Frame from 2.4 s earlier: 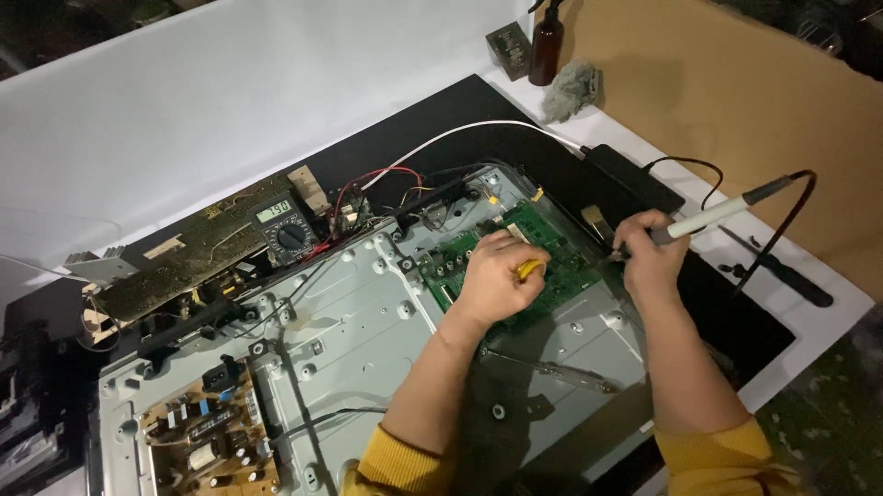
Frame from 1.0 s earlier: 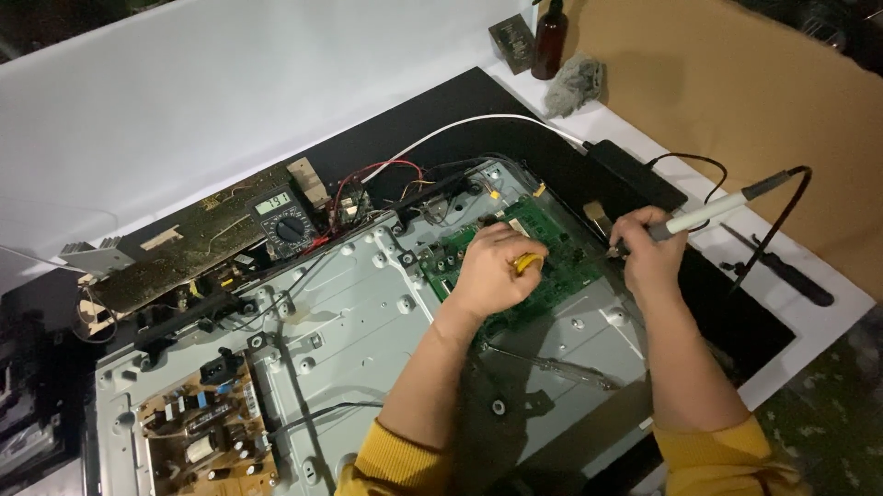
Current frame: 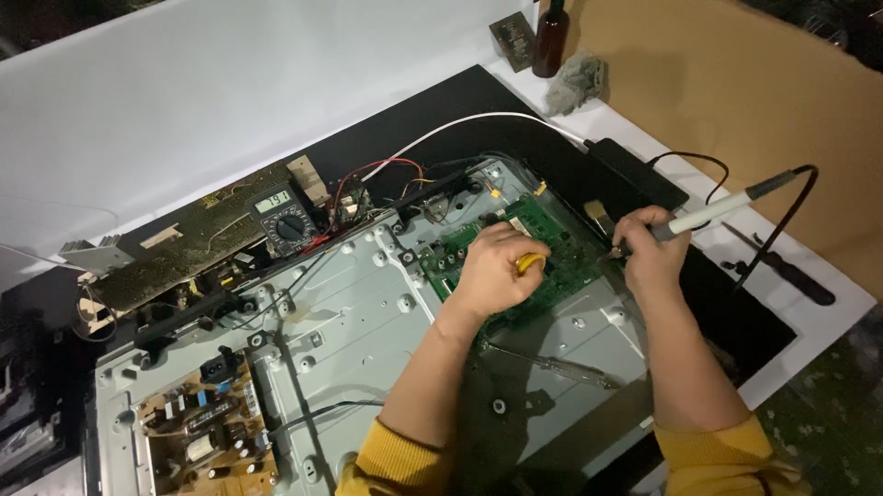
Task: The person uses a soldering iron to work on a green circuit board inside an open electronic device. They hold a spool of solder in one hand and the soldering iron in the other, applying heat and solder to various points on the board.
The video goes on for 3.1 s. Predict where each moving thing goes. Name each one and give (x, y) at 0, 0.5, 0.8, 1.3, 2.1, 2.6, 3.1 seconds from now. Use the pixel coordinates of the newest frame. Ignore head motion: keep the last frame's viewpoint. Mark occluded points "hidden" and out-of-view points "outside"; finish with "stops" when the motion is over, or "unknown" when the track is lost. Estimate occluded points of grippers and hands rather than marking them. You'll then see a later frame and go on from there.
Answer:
yellow-handled tool: (528, 260) (511, 254) (518, 259) stops

